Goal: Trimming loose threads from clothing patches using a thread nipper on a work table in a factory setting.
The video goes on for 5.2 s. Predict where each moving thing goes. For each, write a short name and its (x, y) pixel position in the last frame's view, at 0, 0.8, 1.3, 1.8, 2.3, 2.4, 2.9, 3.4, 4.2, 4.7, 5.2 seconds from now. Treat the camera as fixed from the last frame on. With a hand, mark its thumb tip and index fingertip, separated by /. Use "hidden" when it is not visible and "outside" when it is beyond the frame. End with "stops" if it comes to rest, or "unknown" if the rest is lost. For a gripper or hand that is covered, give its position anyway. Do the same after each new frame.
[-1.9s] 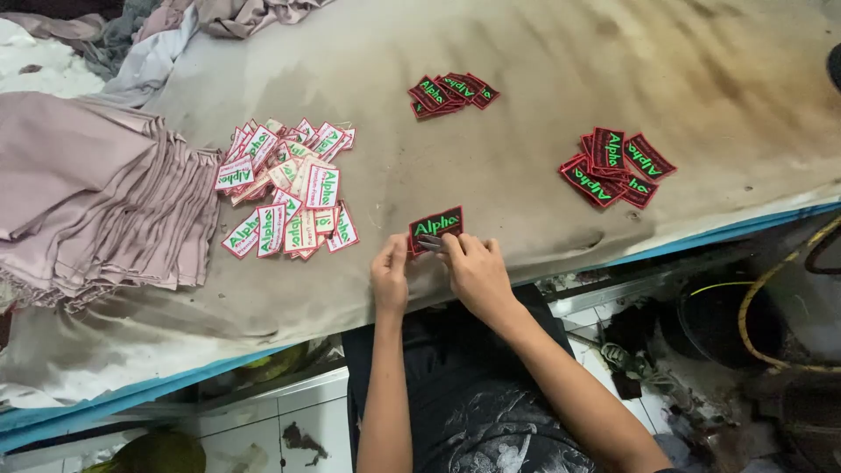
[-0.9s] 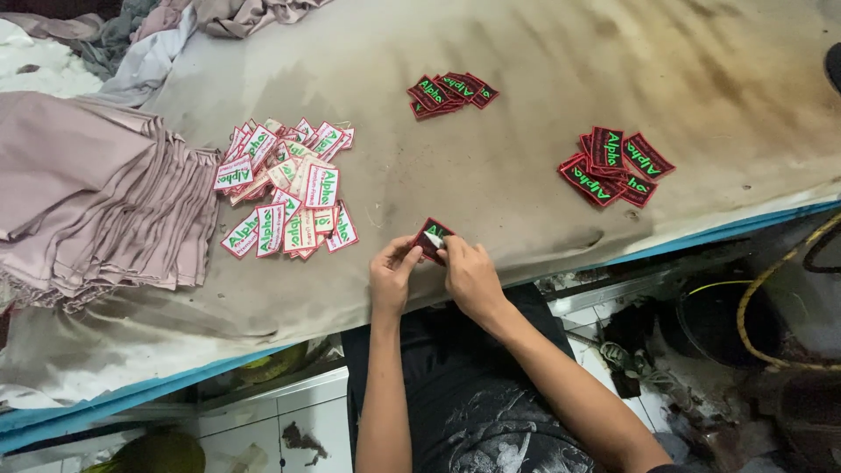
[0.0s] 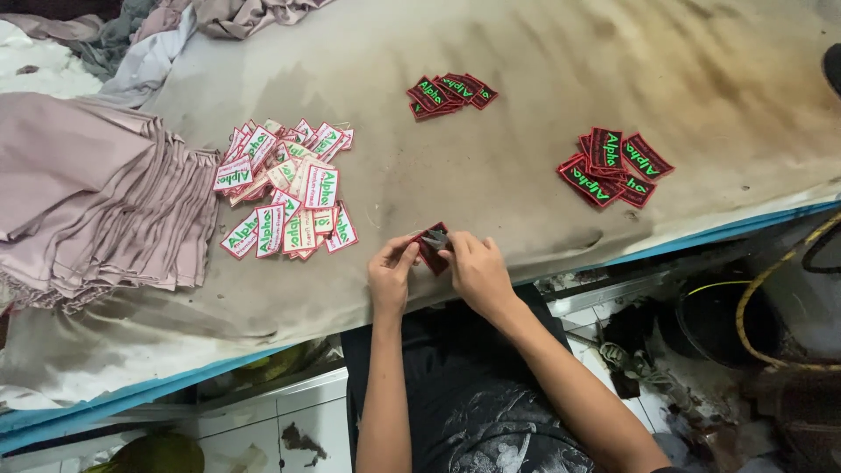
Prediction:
black Alpha patch with red border: (434, 247) (431, 250) (432, 251) (433, 253) (434, 252) (432, 252) (431, 256) (428, 242) (419, 248) (414, 244) (415, 238)
metal thread nipper: (440, 242) (434, 246) (440, 242) (439, 242) (435, 244) (439, 241) (432, 246) (461, 234) (462, 250) (481, 236) (438, 245)
left hand: (416, 243)/(415, 238) (419, 245)/(418, 244) (416, 243)/(418, 240) (419, 245)/(421, 238) (422, 246)/(425, 245) (419, 245)/(423, 245) (416, 245)/(415, 241) (403, 242)/(403, 239) (391, 236)/(408, 247) (416, 239)/(424, 253) (406, 239)/(416, 248)
right hand: (438, 250)/(446, 243) (439, 255)/(440, 247) (445, 250)/(446, 240) (445, 248)/(445, 238) (439, 250)/(441, 245) (441, 247)/(444, 245) (438, 252)/(439, 247) (448, 242)/(459, 233) (448, 249)/(449, 262) (471, 233)/(462, 242) (434, 258)/(447, 245)

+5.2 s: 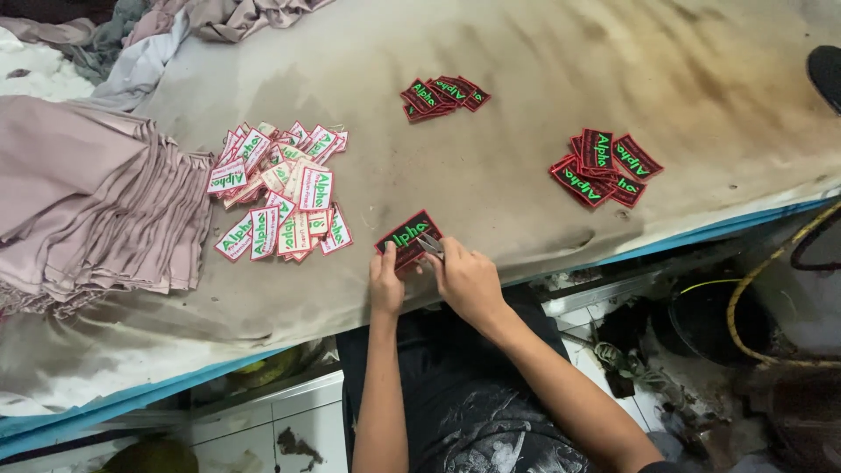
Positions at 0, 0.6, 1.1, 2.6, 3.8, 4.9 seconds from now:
black Alpha patch with red border: (410, 239) (420, 242) (425, 242) (427, 242) (421, 242) (411, 244)
left hand: (401, 240)/(410, 249) (416, 245)/(416, 258) (406, 245)/(418, 265) (409, 248)/(412, 248) (407, 253)/(409, 240) (402, 253)/(404, 251)

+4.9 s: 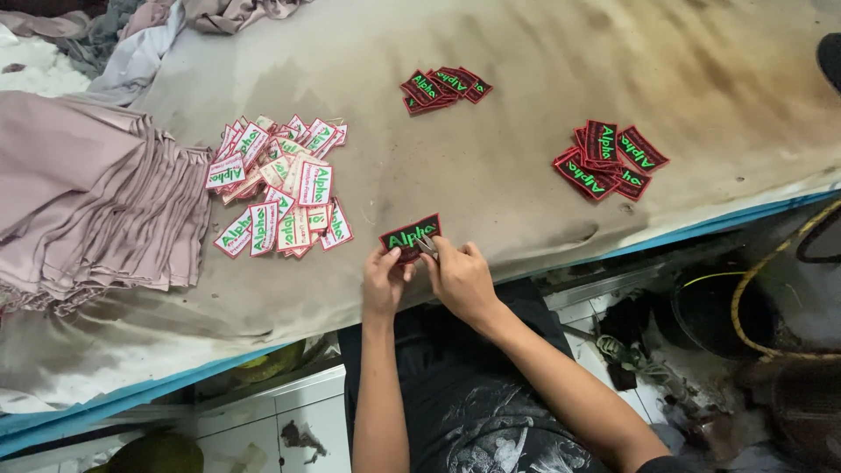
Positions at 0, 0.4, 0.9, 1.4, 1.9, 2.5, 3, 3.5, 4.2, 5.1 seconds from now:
left hand: (402, 247)/(404, 245) (408, 243)/(408, 246) (408, 242)/(408, 247) (416, 235)/(413, 247) (414, 235)/(411, 245) (416, 234)/(413, 242) (417, 234)/(413, 242) (417, 239)/(411, 248) stops

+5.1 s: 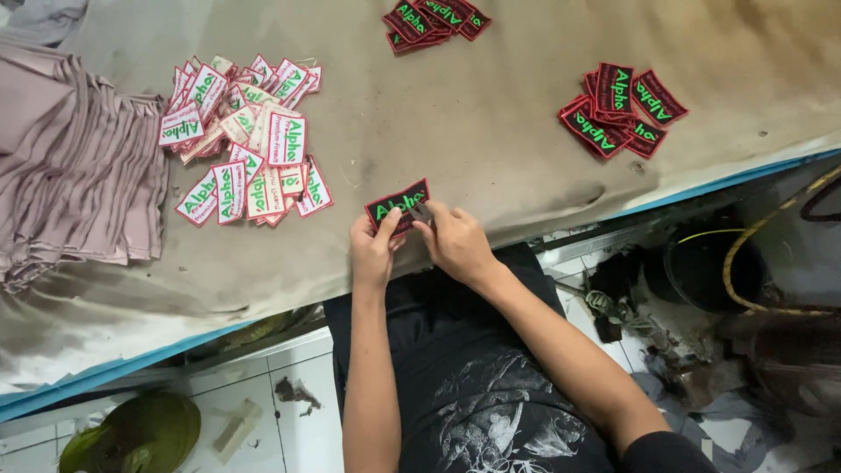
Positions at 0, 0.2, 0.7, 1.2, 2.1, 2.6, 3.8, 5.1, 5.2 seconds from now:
left hand: (400, 210)/(400, 222) (399, 210)/(401, 220) (400, 210)/(399, 220) (403, 210)/(402, 223) (396, 210)/(397, 221) (397, 210)/(398, 220) (396, 210)/(396, 215) (403, 208)/(393, 209) (404, 207)/(391, 208)
right hand: (417, 224)/(425, 205) (418, 223)/(423, 207) (416, 223)/(422, 208) (417, 222)/(418, 215) (415, 227)/(423, 217) (414, 226)/(422, 211) (413, 228)/(416, 222) (414, 225)/(421, 214) (415, 224)/(422, 214)

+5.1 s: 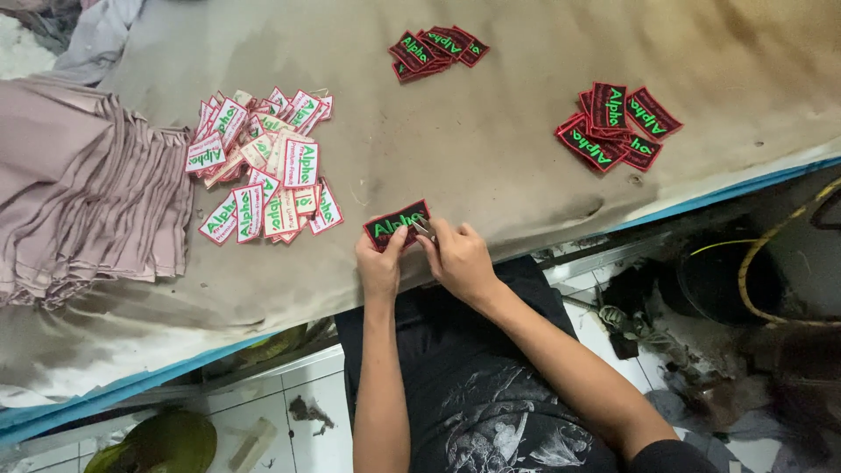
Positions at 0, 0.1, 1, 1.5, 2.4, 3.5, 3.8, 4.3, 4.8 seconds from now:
black Alpha patch with red border: (398, 226) (397, 226) (397, 227) (398, 225) (397, 205) (400, 205) (395, 203) stops
metal thread nipper: (424, 229) (423, 228) (419, 234) (445, 223) (443, 226) (438, 222) (438, 227) (426, 240) (427, 239)
left hand: (409, 224)/(399, 225) (410, 223)/(398, 224) (411, 224)/(396, 224) (405, 223)/(393, 228) (412, 218)/(410, 224) (414, 217)/(415, 233) (409, 214)/(411, 231) stops
right hand: (419, 239)/(426, 228) (420, 238)/(427, 228) (418, 242)/(420, 234) (432, 231)/(438, 226) (430, 239)/(438, 222) (433, 230)/(439, 218) (439, 238)/(445, 226) (431, 249)/(431, 236) (433, 250)/(431, 235)

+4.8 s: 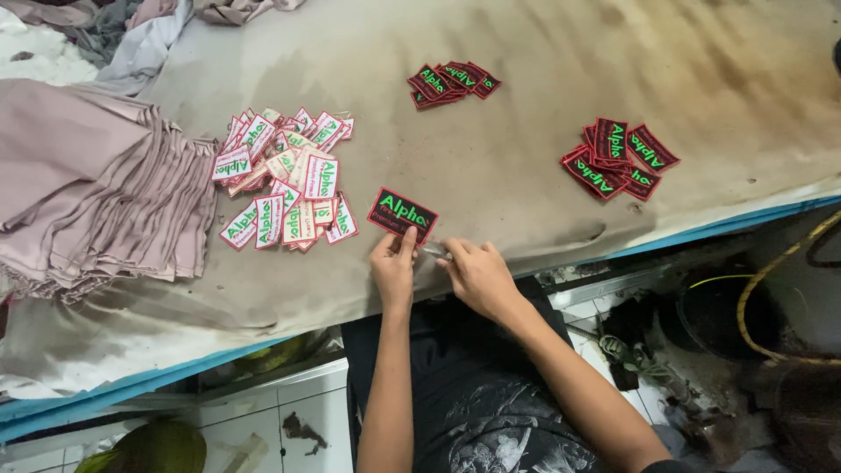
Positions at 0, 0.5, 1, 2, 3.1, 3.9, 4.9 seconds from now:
metal thread nipper: (436, 252) (433, 249) (449, 243) (441, 240) (433, 242) (440, 238) (442, 236)
right hand: (442, 263)/(440, 249) (437, 258)/(439, 255) (427, 249)/(426, 247) (443, 250)/(445, 241) stops

